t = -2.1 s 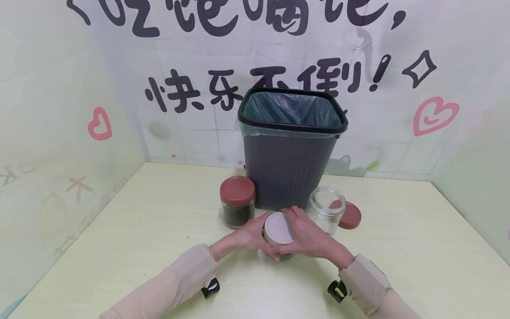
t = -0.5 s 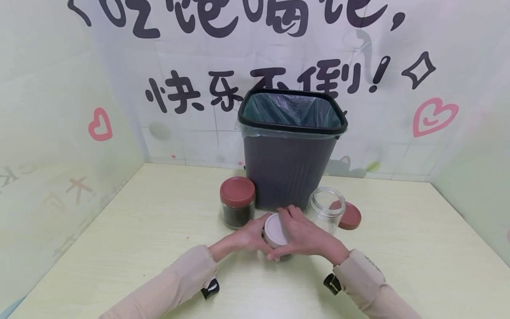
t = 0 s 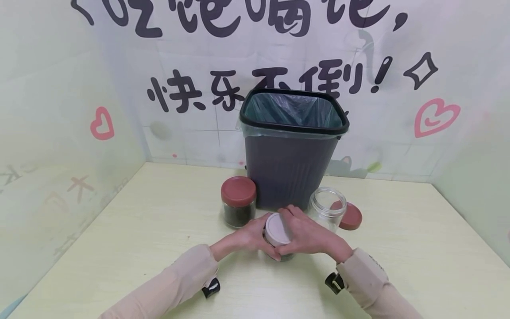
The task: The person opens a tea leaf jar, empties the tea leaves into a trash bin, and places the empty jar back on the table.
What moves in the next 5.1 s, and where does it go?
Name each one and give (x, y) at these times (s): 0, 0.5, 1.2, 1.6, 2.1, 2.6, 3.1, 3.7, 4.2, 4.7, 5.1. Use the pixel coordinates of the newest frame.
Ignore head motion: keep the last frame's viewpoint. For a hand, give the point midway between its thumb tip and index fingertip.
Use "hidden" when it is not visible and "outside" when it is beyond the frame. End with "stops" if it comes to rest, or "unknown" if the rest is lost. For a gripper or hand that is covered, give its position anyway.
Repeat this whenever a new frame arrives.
small clear glass jar: (280, 246) (280, 246) (282, 240) (282, 240) (281, 239) (277, 236) (249, 191) (213, 126) (224, 85) (248, 73) (258, 80)
white round jar lid: (280, 229) (283, 226) (329, 251) (336, 249) (338, 248) (344, 251) stops
left hand: (273, 236) (274, 236) (273, 238) (273, 239) (271, 241) (268, 237) (246, 192) (208, 127) (216, 87) (238, 76) (246, 81)
right hand: (270, 230) (273, 225) (318, 254) (327, 254) (326, 245) (334, 230) (341, 162) (338, 109) (326, 107) (317, 121) (321, 120)

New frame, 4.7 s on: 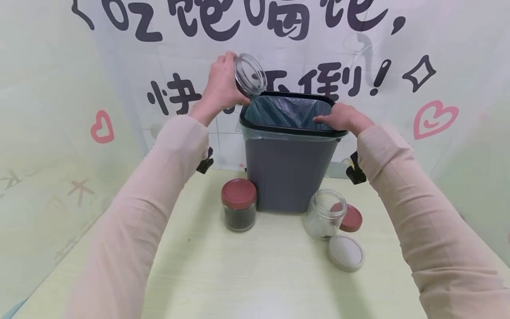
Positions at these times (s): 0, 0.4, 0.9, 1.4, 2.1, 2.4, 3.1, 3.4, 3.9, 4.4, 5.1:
small clear glass jar: (248, 76) (257, 83) (264, 88) (270, 86) (276, 84) (279, 85) (278, 86) (280, 92) (281, 91) (281, 88) (255, 80)
left hand: (237, 80) (245, 84) (249, 82) (255, 78) (264, 73) (270, 75) (280, 88) (276, 93) (276, 94) (272, 80) (249, 80)
right hand: (316, 124) (321, 122) (326, 120) (326, 119) (326, 121) (326, 121) (326, 122) (325, 122) (326, 121) stops

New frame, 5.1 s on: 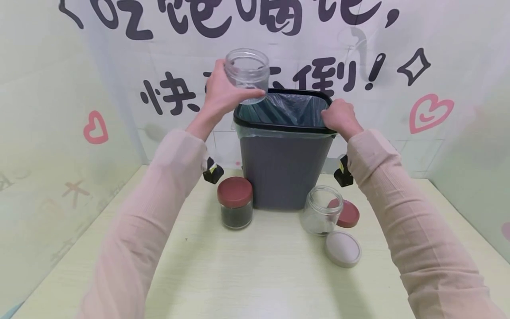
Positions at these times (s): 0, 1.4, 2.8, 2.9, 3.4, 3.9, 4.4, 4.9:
small clear glass jar: (247, 76) (251, 203) (284, 232) (285, 232) (288, 229) (287, 227) (285, 229) (278, 230)
left hand: (241, 77) (250, 202) (277, 231) (277, 231) (279, 228) (279, 226) (276, 218) (250, 200)
right hand: (322, 114) (323, 115) (323, 115) (323, 115) (323, 114) (322, 113) (323, 111) (344, 144)

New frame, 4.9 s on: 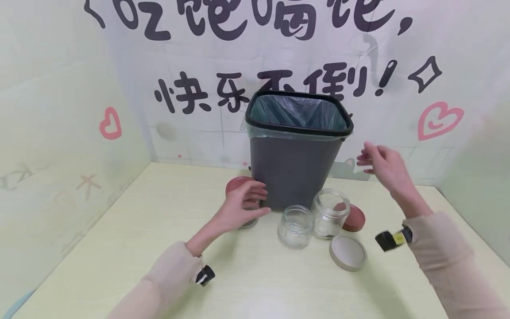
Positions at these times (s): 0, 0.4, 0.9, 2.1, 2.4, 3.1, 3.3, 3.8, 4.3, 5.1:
large glass jar of tea leaves: (245, 215) (245, 215) (245, 215) (248, 229) (254, 241) (269, 252) stops
red round jar lid: (237, 185) (237, 185) (237, 185) (248, 207) (256, 218) (270, 227) stops
left hand: (260, 199) (221, 193) (222, 197) (242, 215) (249, 227) (265, 239) stops
right hand: (354, 147) (314, 193) (259, 197) (248, 209) (254, 219) (259, 226) stops

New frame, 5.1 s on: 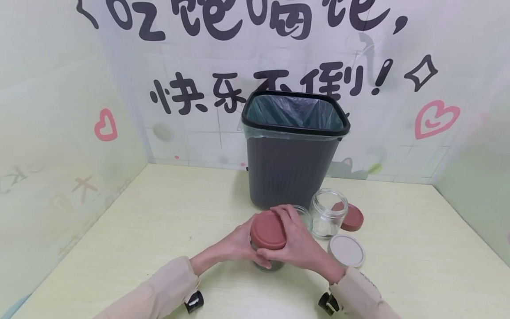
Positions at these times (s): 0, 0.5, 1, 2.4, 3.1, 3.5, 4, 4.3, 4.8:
large glass jar of tea leaves: (269, 254) (269, 254) (269, 254) (269, 253) (268, 247) (270, 243) stops
red round jar lid: (269, 229) (270, 231) (268, 229) (268, 229) (284, 220) (322, 243) (314, 263) (312, 260) (313, 255)
right hand: (257, 229) (258, 228) (256, 229) (257, 227) (272, 219) (309, 244) (302, 262) (302, 261) (301, 257)

